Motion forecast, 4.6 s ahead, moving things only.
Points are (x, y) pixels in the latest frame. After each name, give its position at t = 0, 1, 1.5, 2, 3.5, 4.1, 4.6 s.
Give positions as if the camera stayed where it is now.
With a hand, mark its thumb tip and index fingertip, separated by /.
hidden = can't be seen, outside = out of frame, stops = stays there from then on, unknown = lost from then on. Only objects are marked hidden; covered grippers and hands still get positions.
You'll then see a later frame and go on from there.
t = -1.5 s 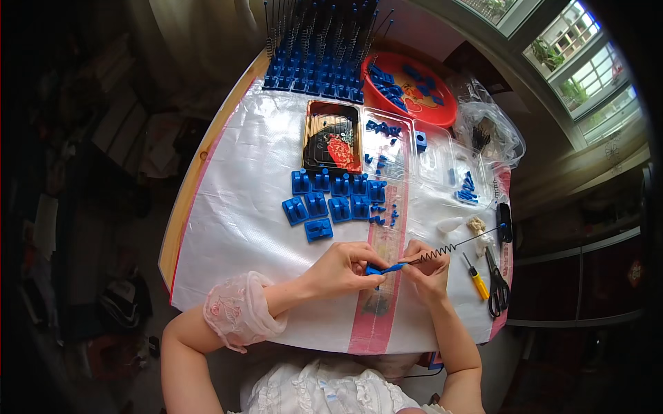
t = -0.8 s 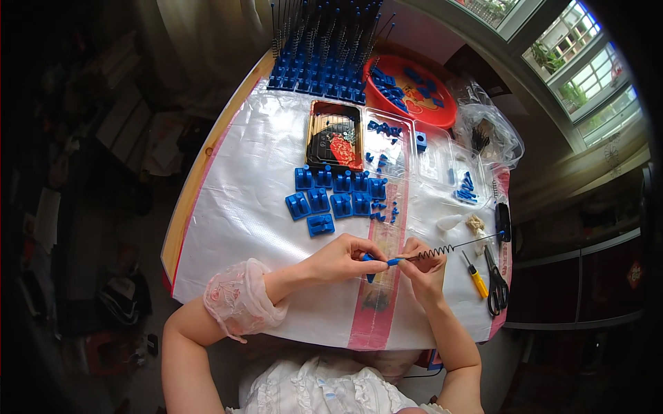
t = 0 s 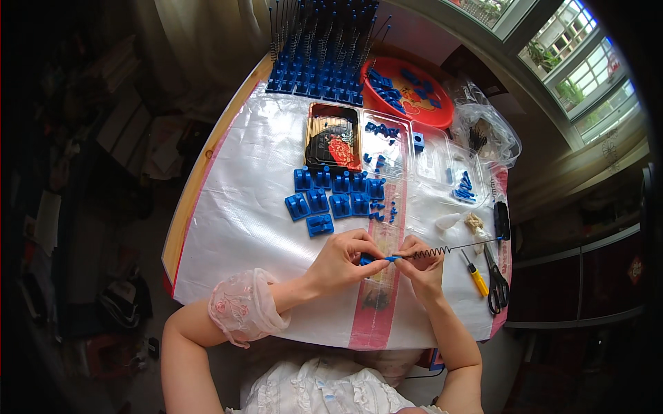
coiled wire antenna on blue plastic base: (418, 255) (419, 265) (418, 269) (418, 271) (416, 255) (411, 253) (408, 251)

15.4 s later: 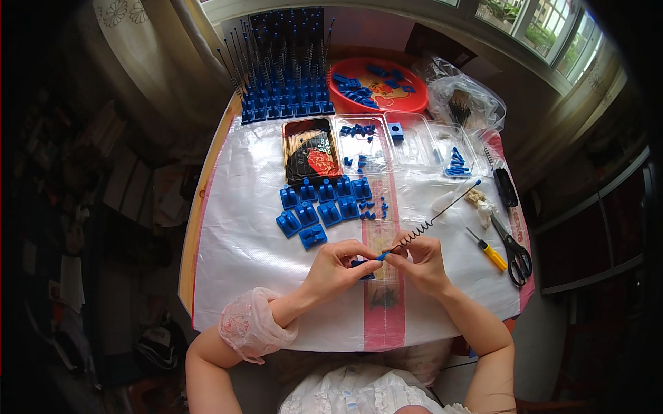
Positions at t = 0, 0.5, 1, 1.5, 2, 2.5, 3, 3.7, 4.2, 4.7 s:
coiled wire antenna on blue plastic base: (407, 238) (407, 237) (406, 236) (406, 236) (406, 235) (405, 234) (406, 235) (399, 232) stops

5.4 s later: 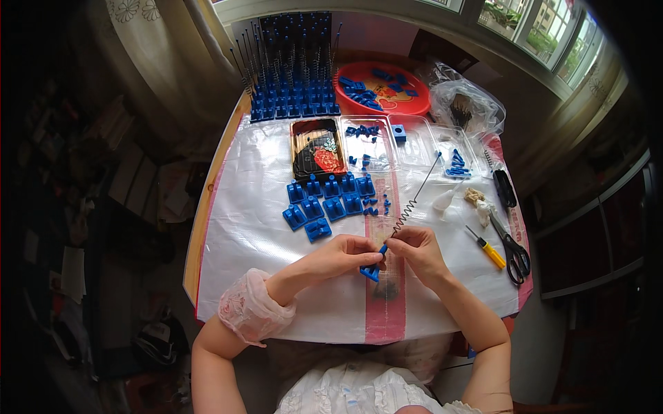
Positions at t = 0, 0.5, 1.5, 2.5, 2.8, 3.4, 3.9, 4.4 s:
coiled wire antenna on blue plastic base: (398, 226) (396, 224) (400, 224) (404, 228) (407, 231) (411, 241) stops
left hand: (378, 254)/(387, 259) (376, 250)/(386, 258) (378, 253)/(386, 254) (377, 255)/(385, 256) (379, 257)/(385, 256) (382, 257)/(383, 247) stops

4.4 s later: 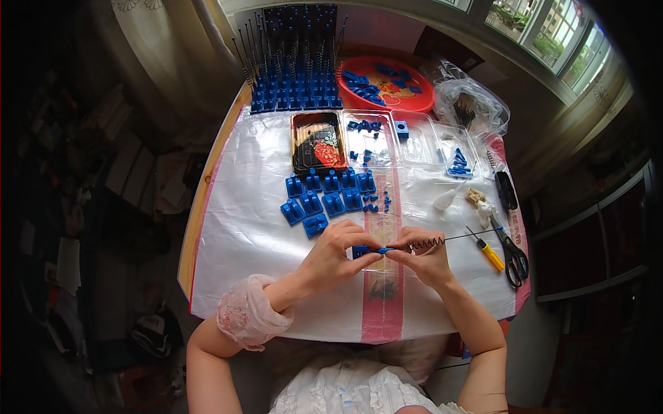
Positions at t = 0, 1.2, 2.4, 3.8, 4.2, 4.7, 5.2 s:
coiled wire antenna on blue plastic base: (411, 245) (412, 241) (407, 237) (414, 237) (414, 237) (273, 141) (263, 138)
left hand: (379, 260)/(380, 250) (384, 265)/(385, 260) (386, 257)/(387, 246) (386, 256)/(391, 244) (387, 256)/(391, 243) (283, 171)/(277, 162) (275, 157)/(270, 152)
right hand: (388, 253)/(387, 247) (396, 252)/(396, 248) (395, 246)/(395, 241) (401, 247)/(403, 243) (400, 249)/(400, 237) (413, 249)/(411, 228) (409, 263)/(404, 249)

